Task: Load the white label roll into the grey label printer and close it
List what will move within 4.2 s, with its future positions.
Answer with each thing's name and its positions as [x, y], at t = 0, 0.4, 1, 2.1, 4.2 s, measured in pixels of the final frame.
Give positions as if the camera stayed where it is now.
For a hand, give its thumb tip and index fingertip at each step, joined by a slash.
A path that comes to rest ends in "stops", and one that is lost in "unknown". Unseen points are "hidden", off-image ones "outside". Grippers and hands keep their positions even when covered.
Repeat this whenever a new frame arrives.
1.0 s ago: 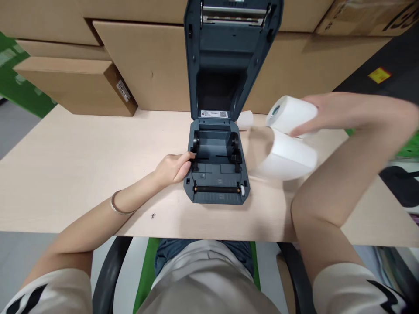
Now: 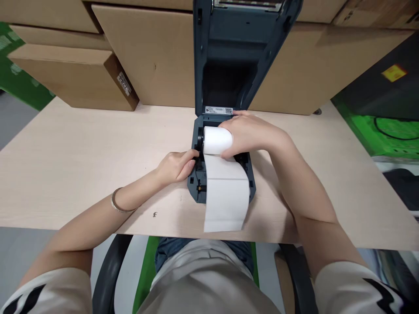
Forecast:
grey label printer with hinged lid: [221, 115] [221, 115] [221, 115] [221, 115] [228, 152]
right hand: [224, 155]/[225, 143] [222, 157]/[219, 140] [214, 201]/[209, 176] [221, 202]/[212, 179] [234, 173]/[203, 119]

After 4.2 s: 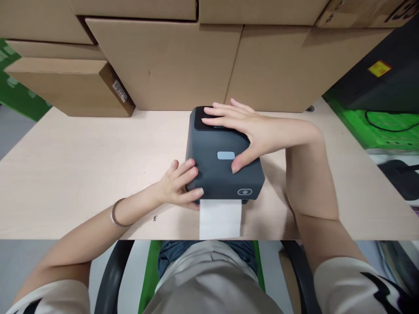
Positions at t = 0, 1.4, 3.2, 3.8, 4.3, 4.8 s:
grey label printer with hinged lid: [224, 153] [223, 156] [219, 124] [218, 113] [216, 116] [216, 116]
right hand: [230, 173]/[198, 122] [231, 174]/[220, 163] [276, 83]/[272, 44] [237, 68]/[239, 41] [224, 107]/[224, 91] [215, 157]/[209, 141]

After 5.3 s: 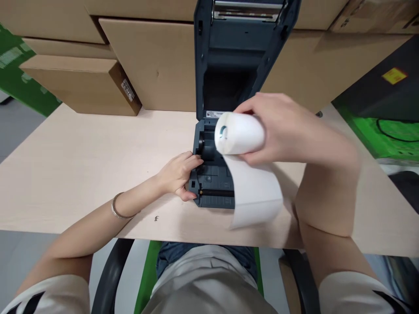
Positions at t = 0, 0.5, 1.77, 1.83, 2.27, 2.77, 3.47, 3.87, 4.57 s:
large white label roll: [241, 133] [282, 125] [280, 132] stops
small white paper roll: [251, 127] [251, 127] [250, 129] [251, 128] [275, 97] [242, 127] [216, 150] [220, 149] [217, 152]
right hand: [242, 149]/[234, 121] [276, 137]/[275, 117] [250, 126]/[247, 125] [252, 123]/[249, 122] [275, 111]/[274, 99] unknown

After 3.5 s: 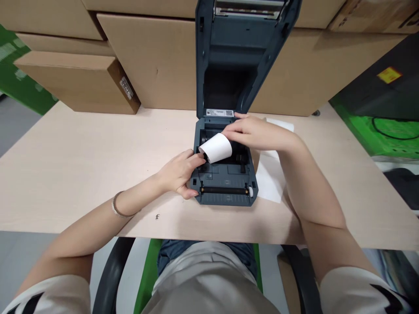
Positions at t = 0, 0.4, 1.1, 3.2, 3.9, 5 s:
grey label printer with hinged lid: [223, 118] [223, 118] [223, 118] [228, 155] stops
right hand: [222, 135]/[226, 149] [225, 152]/[208, 120] [236, 199]/[219, 186] [237, 162]/[214, 118] [230, 172]/[211, 125] [240, 174]/[225, 111]

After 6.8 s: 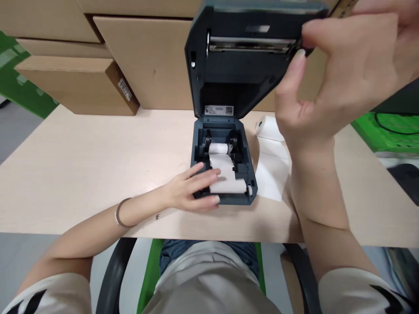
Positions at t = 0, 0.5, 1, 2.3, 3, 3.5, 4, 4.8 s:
large white label roll: [273, 128] [273, 128] [273, 128] hidden hidden hidden [319, 116] [219, 145]
small white paper roll: [219, 148] [219, 148] [219, 149] [253, 122] [255, 124] [251, 133] stops
left hand: [213, 205]/[224, 208] [203, 233]/[210, 265] [200, 208]/[211, 151] [194, 206]/[211, 153] [196, 206]/[212, 154] [197, 206]/[214, 153] [198, 202]/[212, 157] [198, 205]/[206, 162]
right hand: [311, 57]/[300, 38] [250, 86]/[265, 32] [222, 135]/[223, 135] [250, 125]/[246, 125] [255, 122]/[248, 116] unknown

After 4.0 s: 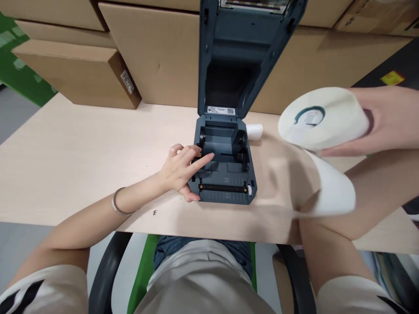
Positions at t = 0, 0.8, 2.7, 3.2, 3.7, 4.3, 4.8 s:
grey label printer with hinged lid: [225, 116] [225, 116] [224, 115] [234, 133] [230, 152] [228, 155] [227, 155]
large white label roll: [324, 120] [221, 144] [222, 144] [222, 144] hidden hidden hidden
left hand: [197, 199]/[213, 155] [196, 202]/[206, 160] [209, 192]/[212, 191] unknown
right hand: [309, 153]/[302, 116] [219, 157]/[220, 145] [278, 61]/[249, 60] [295, 42]/[235, 84] [242, 167]/[214, 116] [238, 181]/[210, 126] [236, 181]/[211, 127]

